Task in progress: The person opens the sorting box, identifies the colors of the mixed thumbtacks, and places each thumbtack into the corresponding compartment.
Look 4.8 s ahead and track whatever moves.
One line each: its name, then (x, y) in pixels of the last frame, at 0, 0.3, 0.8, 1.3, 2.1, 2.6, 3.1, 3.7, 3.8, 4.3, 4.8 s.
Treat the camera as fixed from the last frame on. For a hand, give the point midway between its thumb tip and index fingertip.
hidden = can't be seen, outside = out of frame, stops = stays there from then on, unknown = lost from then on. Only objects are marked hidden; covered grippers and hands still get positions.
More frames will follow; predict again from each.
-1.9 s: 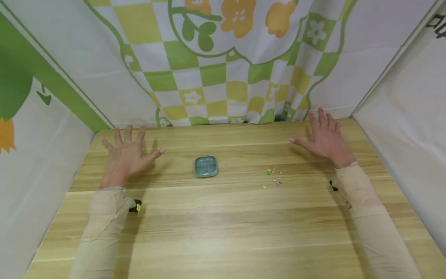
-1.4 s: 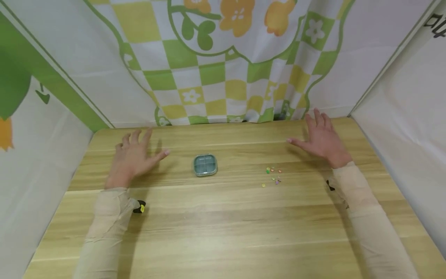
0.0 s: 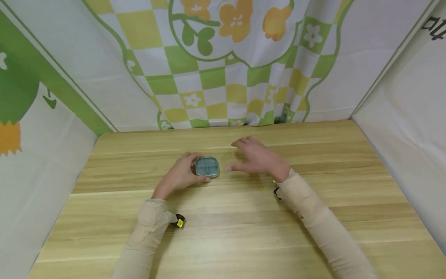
green four-compartment sorting box with clear lid: (207, 167) (213, 160) (221, 160) (222, 158) (226, 162) (226, 161) (227, 165) (224, 162) (223, 162) (220, 171) (222, 177)
left hand: (201, 166) (208, 160) (214, 159) (212, 148) (220, 153) (222, 152) (222, 155) (216, 151) (215, 152) (209, 164) (209, 170)
right hand: (224, 156) (220, 158) (218, 161) (219, 159) (219, 160) (220, 163) (236, 147) (230, 153) (228, 155) (225, 164) (223, 167)

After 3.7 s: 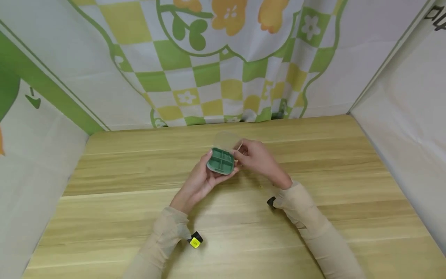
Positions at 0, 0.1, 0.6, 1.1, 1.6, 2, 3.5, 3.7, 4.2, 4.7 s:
green four-compartment sorting box with clear lid: (221, 161) (219, 161) (217, 169) (219, 176) stops
left hand: (212, 150) (211, 150) (205, 163) (205, 169) (206, 169) (208, 173) stops
right hand: (226, 151) (224, 154) (221, 162) (220, 166) (218, 166) (218, 166) (264, 155) (271, 161) (275, 170) (273, 171)

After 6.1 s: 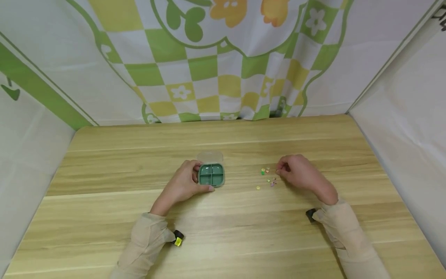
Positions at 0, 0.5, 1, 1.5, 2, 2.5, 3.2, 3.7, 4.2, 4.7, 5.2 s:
orange thumbtack: (277, 170) (274, 169) (264, 166) (252, 165) (237, 165) (216, 166) (205, 171) stops
right hand: (270, 171) (267, 168) (258, 166) (246, 165) (232, 166) (211, 168) (200, 171) (201, 170) stops

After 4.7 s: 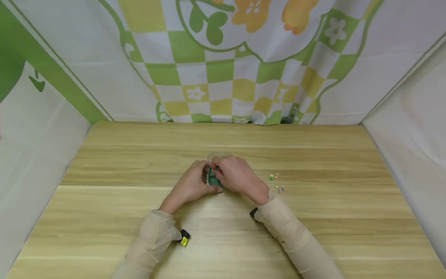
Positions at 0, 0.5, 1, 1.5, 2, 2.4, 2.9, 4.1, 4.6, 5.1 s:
right hand: (208, 170) (209, 168) (212, 167) (230, 169) (256, 172) (268, 173) (270, 177) (269, 177) stops

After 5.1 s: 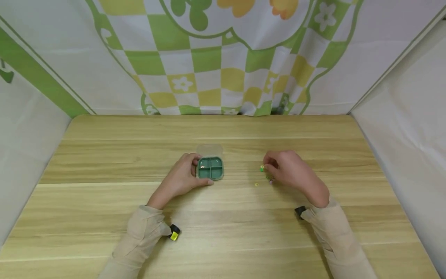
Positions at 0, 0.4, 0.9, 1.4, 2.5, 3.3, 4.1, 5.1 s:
orange thumbtack: (265, 166) (253, 162) (234, 164) (214, 160) (206, 158) (208, 162) stops
right hand: (258, 166) (247, 163) (228, 164) (207, 160) (199, 159) (213, 160) (250, 172) (249, 183)

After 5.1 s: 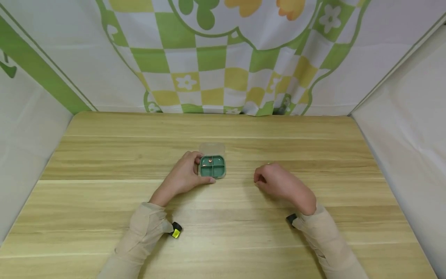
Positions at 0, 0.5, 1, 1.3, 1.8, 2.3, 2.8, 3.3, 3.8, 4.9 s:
yellow thumbtack: (256, 182) (256, 183) (254, 182) (252, 181) (253, 177) (243, 171) (232, 166) (218, 160) (217, 161) (216, 165)
right hand: (251, 182) (251, 182) (248, 182) (246, 181) (246, 178) (237, 172) (226, 166) (212, 162) (211, 161) (226, 158)

